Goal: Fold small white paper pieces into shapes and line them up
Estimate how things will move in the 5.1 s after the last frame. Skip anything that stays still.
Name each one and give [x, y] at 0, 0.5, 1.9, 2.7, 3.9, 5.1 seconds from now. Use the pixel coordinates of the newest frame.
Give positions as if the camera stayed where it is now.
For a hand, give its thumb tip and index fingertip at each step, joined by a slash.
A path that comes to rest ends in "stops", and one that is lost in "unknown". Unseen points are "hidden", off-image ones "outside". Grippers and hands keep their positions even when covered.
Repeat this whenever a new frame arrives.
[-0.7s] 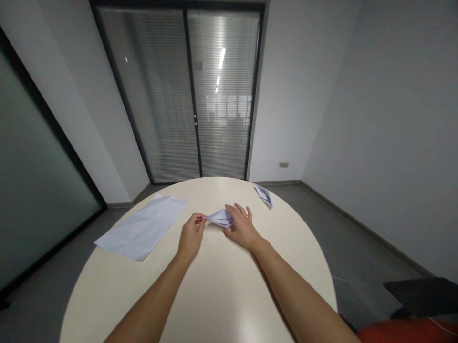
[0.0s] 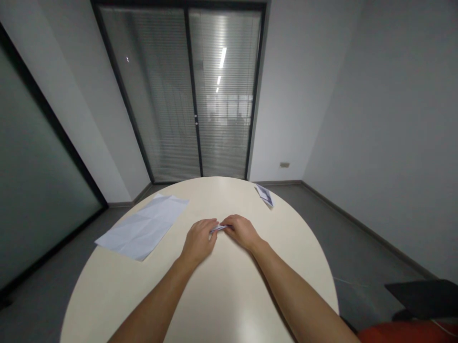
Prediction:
folded white paper boat: [219, 228] [218, 227] [224, 215] hidden [252, 196] [252, 196]
left hand: [215, 231]/[221, 225] [214, 233]/[220, 231] [217, 237]/[212, 223] [216, 235]/[213, 223] [172, 223]/[166, 215] [172, 215]/[171, 214]
right hand: [226, 228]/[219, 226] [222, 231]/[215, 228] [233, 226]/[232, 226] unknown

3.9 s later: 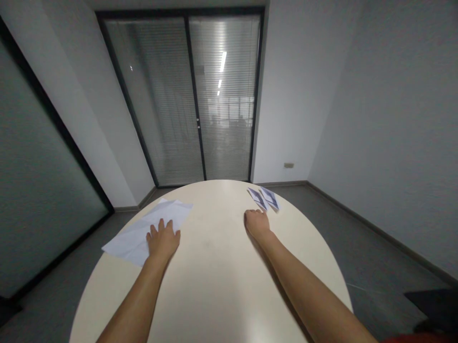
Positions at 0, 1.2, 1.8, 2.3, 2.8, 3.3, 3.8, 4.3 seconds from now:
white paper sheet: [149, 231] [149, 232] [217, 253] [232, 264] [230, 264] [225, 251] [215, 242] [224, 233]
left hand: [176, 230]/[171, 222] [176, 223]/[176, 221] [234, 256]/[238, 259] [234, 268]/[239, 245] [234, 269]/[238, 245] [226, 248]/[225, 233] [215, 240]/[210, 228] [220, 242]/[219, 229]
right hand: [250, 216]/[248, 217] [248, 224]/[246, 225] [235, 228]/[234, 220] [229, 231]/[224, 226] [234, 228]/[234, 217] [235, 229]/[236, 219] [225, 244]/[223, 228] [225, 239]/[221, 226]

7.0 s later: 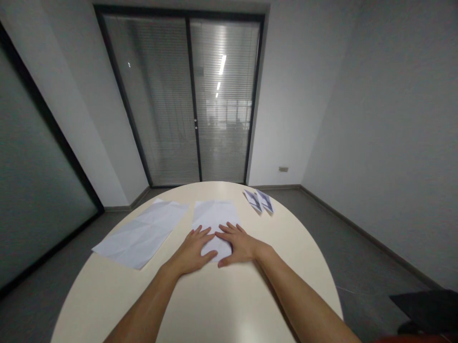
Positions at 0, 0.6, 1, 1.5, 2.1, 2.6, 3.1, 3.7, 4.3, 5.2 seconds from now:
white paper sheet: [215, 228] [217, 230] [215, 230] [216, 224] [218, 224] [216, 228] [216, 230] [217, 242] stops
left hand: [215, 252]/[215, 234] [217, 258]/[215, 238] [210, 250]/[211, 240] [204, 240]/[206, 241] [202, 230]/[200, 227] [199, 228]/[197, 224] [201, 232]/[196, 216] [196, 230]/[195, 236] [195, 236]/[194, 219] [214, 247]/[215, 233]
right hand: [221, 268]/[215, 232] [223, 270]/[217, 236] [222, 262]/[218, 236] [229, 237]/[229, 237] [237, 222]/[237, 210] [234, 229]/[236, 209] [239, 224]/[235, 213] [236, 221]/[241, 230] [238, 227]/[234, 216] [218, 245]/[215, 230]

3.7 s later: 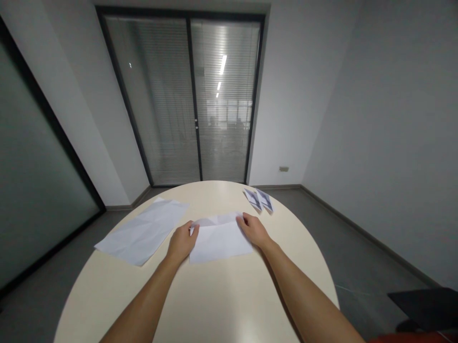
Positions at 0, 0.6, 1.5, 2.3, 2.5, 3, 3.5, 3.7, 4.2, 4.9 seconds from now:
left hand: [198, 225]/[197, 231] [196, 231]/[196, 215] [216, 242]/[217, 229] [209, 237]/[209, 226] [214, 238]/[214, 226] [213, 238]/[214, 227] [217, 242]/[215, 228] [212, 237]/[215, 228] [212, 238]/[214, 228] [210, 237]/[209, 229]
right hand: [237, 217]/[241, 226] [239, 222]/[235, 213] [219, 240]/[217, 225] [223, 235]/[227, 219] [222, 235]/[229, 218] [226, 232]/[232, 217] [228, 231]/[227, 224] [226, 236]/[225, 223] [234, 227]/[231, 222] [239, 223]/[235, 219]

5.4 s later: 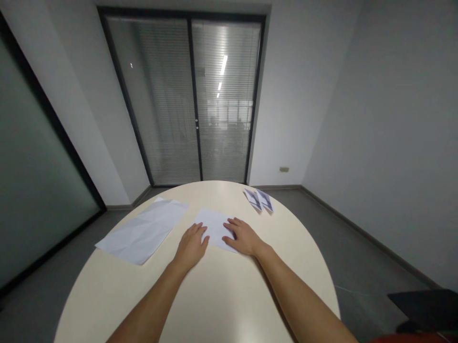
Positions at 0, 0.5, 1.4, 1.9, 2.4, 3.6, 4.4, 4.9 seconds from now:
white paper sheet: [215, 230] [221, 242] [218, 235] [214, 229] [212, 226] stops
left hand: [206, 236]/[207, 228] [215, 246]/[218, 236] [212, 239]/[209, 226] [207, 235]/[205, 226] [213, 244]/[216, 241] [210, 239]/[213, 231] [211, 239]/[217, 231] [214, 239]/[221, 233]
right hand: [224, 239]/[224, 224] [221, 239]/[216, 230] [220, 246]/[217, 229] [218, 262]/[213, 232] [222, 248]/[218, 235] [232, 228]/[227, 221] [233, 230]/[226, 223] [227, 230]/[224, 227]

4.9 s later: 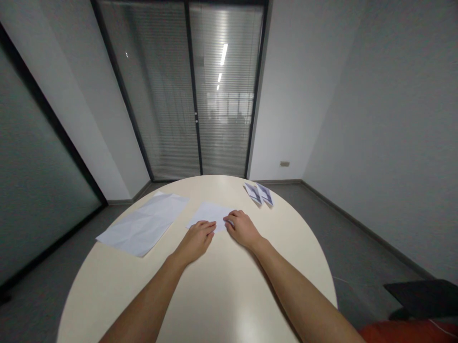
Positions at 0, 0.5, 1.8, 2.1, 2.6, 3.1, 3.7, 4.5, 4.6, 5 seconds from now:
white paper sheet: [213, 218] [213, 219] [215, 228] [213, 226] [216, 230] [215, 226] [213, 224] stops
left hand: [213, 232]/[220, 226] [213, 234]/[220, 227] [216, 247]/[223, 230] [217, 244]/[221, 229] [218, 249]/[225, 234] [218, 246]/[223, 232] stops
right hand: [227, 223]/[223, 220] [221, 225]/[222, 217] [224, 230]/[221, 219] [222, 234]/[220, 219] [226, 228]/[219, 222] [231, 224]/[227, 216] [225, 230]/[224, 216] [223, 233]/[221, 219] [223, 232]/[221, 219] [225, 230]/[222, 220]

